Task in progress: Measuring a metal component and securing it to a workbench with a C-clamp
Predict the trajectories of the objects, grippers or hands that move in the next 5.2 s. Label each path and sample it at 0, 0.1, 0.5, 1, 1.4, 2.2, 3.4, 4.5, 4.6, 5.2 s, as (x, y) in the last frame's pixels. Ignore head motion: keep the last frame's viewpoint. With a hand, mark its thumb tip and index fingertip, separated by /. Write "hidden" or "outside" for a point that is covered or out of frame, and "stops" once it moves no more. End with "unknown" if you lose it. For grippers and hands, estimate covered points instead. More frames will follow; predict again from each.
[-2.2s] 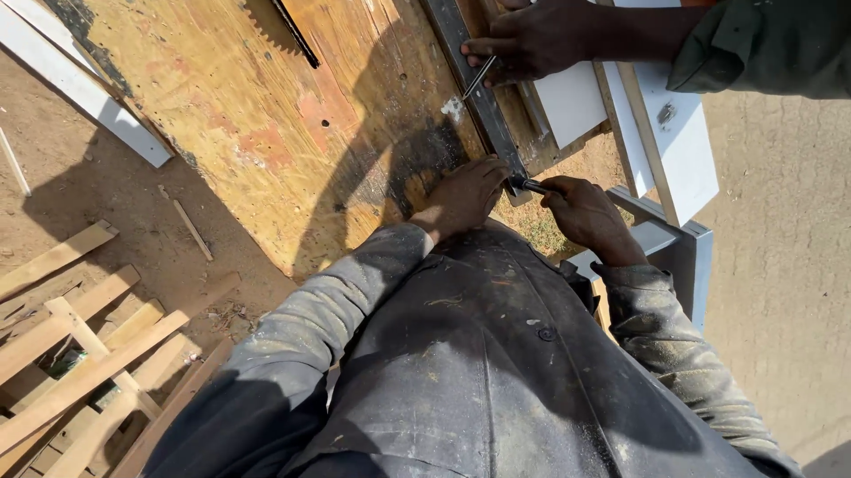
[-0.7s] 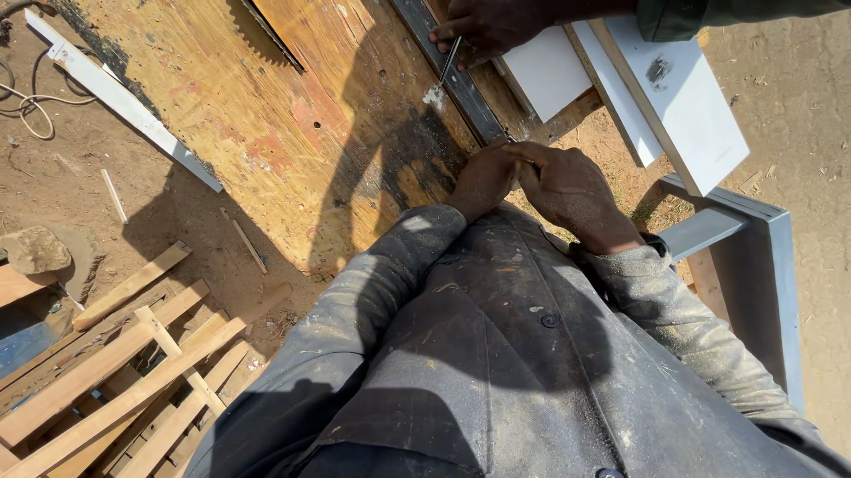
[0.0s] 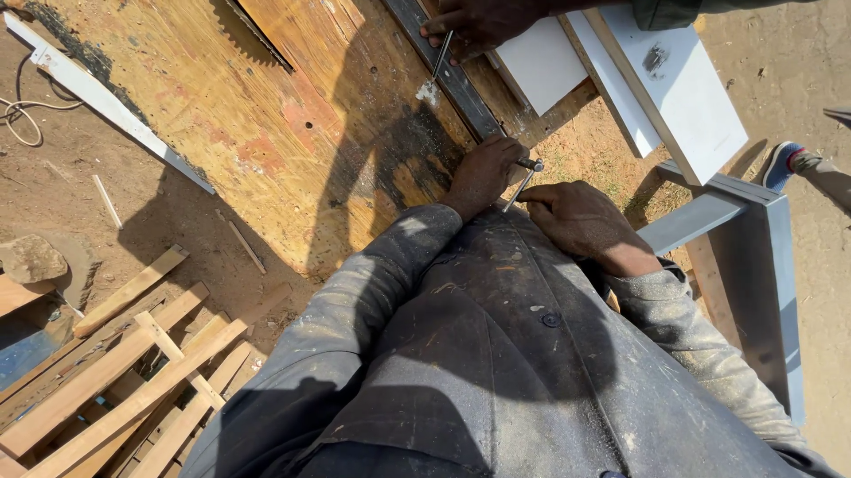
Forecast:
C-clamp with sliding bar handle: (529, 165) (527, 166) (524, 165) (523, 166) (518, 151) (520, 175) (526, 175) (503, 157) (506, 165) (520, 178)
left hand: (519, 163)/(522, 160) (516, 159)/(525, 154) (514, 157)/(522, 154) (524, 163)/(523, 157) (520, 162)/(513, 170) (517, 169)/(524, 160) (530, 160)/(531, 157) (519, 172)/(510, 172) (517, 174)/(508, 174) (526, 173)/(525, 167)
right hand: (531, 202)/(513, 200) (516, 193)/(498, 189) (564, 133)/(549, 115) (518, 199)/(511, 205) (534, 142)/(514, 126) (504, 206)/(503, 208) (533, 213)/(528, 216) (483, 144)/(504, 158) (509, 118)/(520, 135) (579, 156)/(566, 161)

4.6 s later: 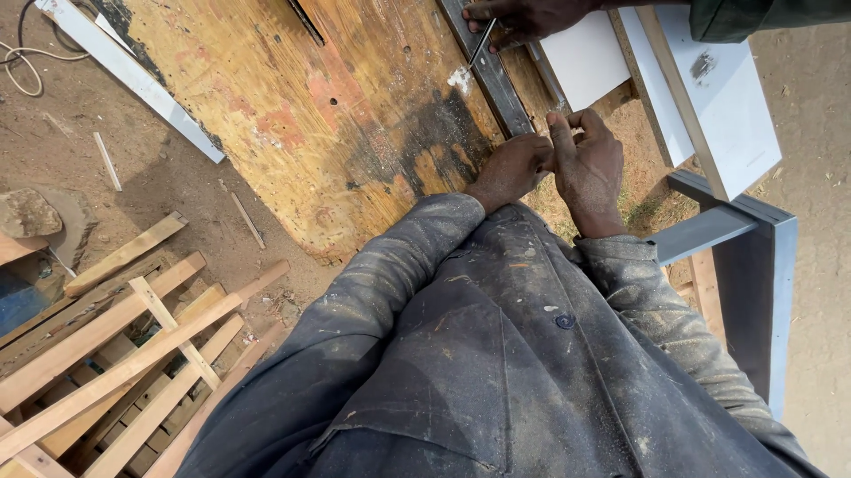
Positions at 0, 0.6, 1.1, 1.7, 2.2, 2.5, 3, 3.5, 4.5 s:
C-clamp with sliding bar handle: (548, 162) (558, 178) (546, 179) (547, 188) (547, 204) (546, 206) (440, 295) hidden hidden
yellow tape measure: hidden hidden hidden hidden hidden (528, 223) (528, 223) (483, 204) outside
left hand: (545, 172)/(536, 172) (554, 171)/(555, 165) (551, 172)/(552, 164) (550, 166)/(554, 160) (471, 230)/(472, 209) (361, 307)/(359, 293) (217, 348)/(219, 330) (88, 363)/(88, 347) outside
right hand: (551, 113)/(559, 132) (617, 159)/(602, 163) (538, 199)/(562, 179) (547, 171)/(544, 209) (555, 177)/(549, 185) (556, 174)/(562, 185) (387, 322)/(393, 317) (255, 342)/(268, 343) outside

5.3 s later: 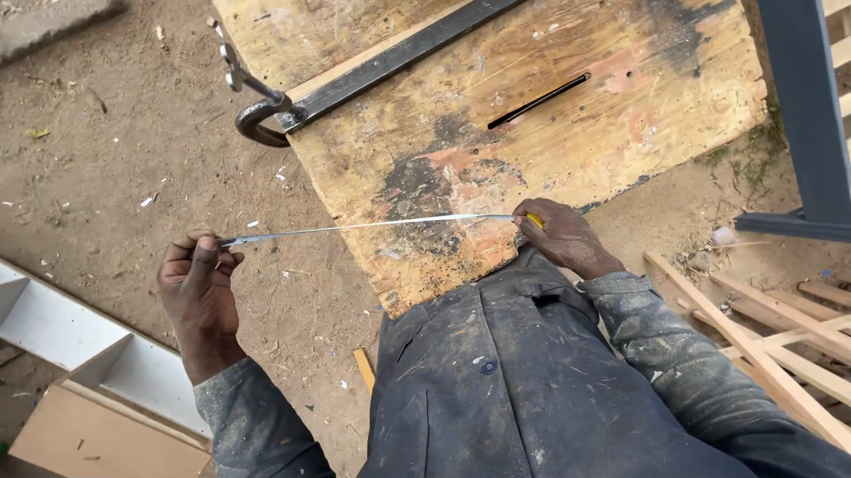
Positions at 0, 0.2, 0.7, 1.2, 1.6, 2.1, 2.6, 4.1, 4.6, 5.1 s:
yellow tape measure: (533, 220) (624, 211) (634, 227) (608, 162) (593, 133) (588, 123) (584, 123) (570, 140) (542, 144) (539, 142)
left hand: (216, 239)/(211, 238) (336, 191)/(313, 177) (404, 224)/(359, 176) (403, 225)/(359, 170) (406, 224)/(360, 167) (407, 223)/(359, 165) stops
right hand: (518, 216)/(518, 224) (604, 204)/(599, 216) (627, 201)/(622, 219) (607, 134)/(602, 141) (592, 110)/(587, 117) (587, 98)/(584, 111) (584, 97)/(582, 108) (567, 111)/(565, 121) (539, 117)/(538, 128) (537, 115)/(537, 127)

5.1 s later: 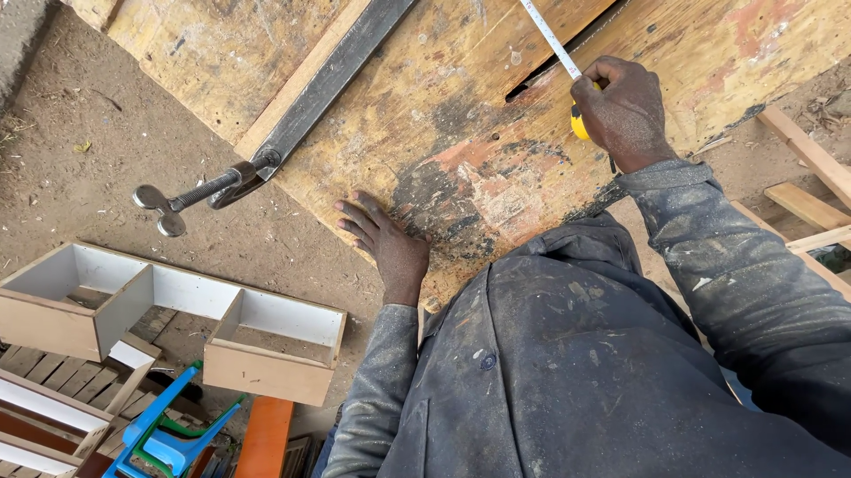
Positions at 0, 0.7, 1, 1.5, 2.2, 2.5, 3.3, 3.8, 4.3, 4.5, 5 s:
yellow tape measure: (581, 118) (609, 104) (650, 71) (651, 61) (651, 61) (653, 60) (653, 61) (645, 60) (637, 58) (620, 127) (511, 265)
left hand: (429, 238)/(355, 194) (428, 237)/(353, 193) (430, 237)/(354, 193) (429, 237)/(354, 193) (430, 237)/(353, 193) (431, 237)/(353, 192) (430, 237)/(353, 191) (431, 238)/(355, 192) (427, 239)/(378, 208) (415, 266)/(386, 245) (379, 324)/(361, 303)
right hand: (576, 79)/(576, 93) (608, 61)/(610, 74) (655, 24)/(656, 41) (658, 13)/(668, 14) (653, 16)/(662, 27) (654, 19)/(659, 34) (654, 16)/(660, 35) (646, 12)/(648, 25) (648, 13)/(650, 27) (631, 94)/(623, 97) (507, 243)/(501, 245)

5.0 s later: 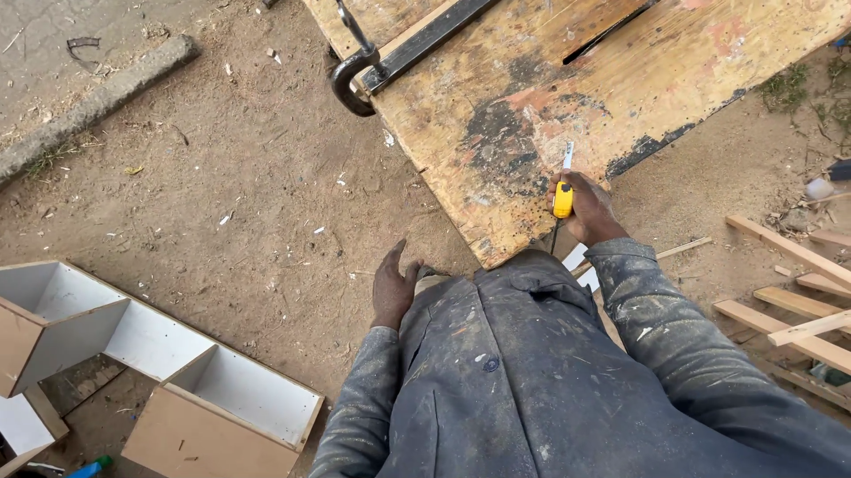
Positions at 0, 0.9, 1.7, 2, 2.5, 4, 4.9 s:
yellow tape measure: (562, 199) (497, 194) (513, 191) (507, 192) (500, 200) (508, 190) (504, 185)
C-clamp with wing screw: (354, 72) (354, 72) (354, 72) (354, 72) (342, 92) (358, 59) (343, 45)
left hand: (421, 259)/(405, 239) (406, 272)/(393, 256) (388, 149)/(360, 121) (348, 12)/outside (333, 2)/outside outside outside
right hand: (561, 169)/(553, 179) (491, 164)/(481, 179) (506, 164)/(501, 170) (508, 161)/(499, 167) (515, 177)/(509, 179) (527, 175)/(518, 169) (524, 171)/(512, 167)

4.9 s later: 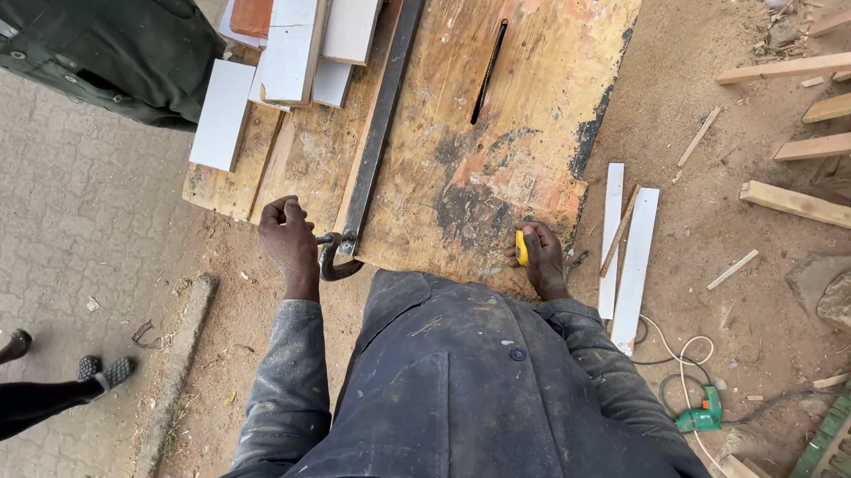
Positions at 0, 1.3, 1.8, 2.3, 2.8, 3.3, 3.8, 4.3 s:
yellow tape measure: (521, 247) (523, 246) (520, 244) (514, 253) (513, 255) (523, 268) (529, 268) (531, 267)
C-clamp with wing screw: (332, 255) (333, 251) (366, 257) stops
left hand: (292, 204)/(294, 201) (290, 201)/(297, 196) (374, 207)/(358, 186) (504, 245)/(501, 239) (495, 250)/(490, 243) (482, 206)/(472, 204) (457, 180)/(445, 179) (423, 155)/(415, 155)
right hand: (529, 228)/(516, 227) (531, 224)/(519, 224) (510, 233)/(520, 221) (498, 263)/(520, 227) (499, 256)/(499, 243) (514, 242)/(505, 254) (519, 245)/(513, 259) (518, 239)/(518, 256)

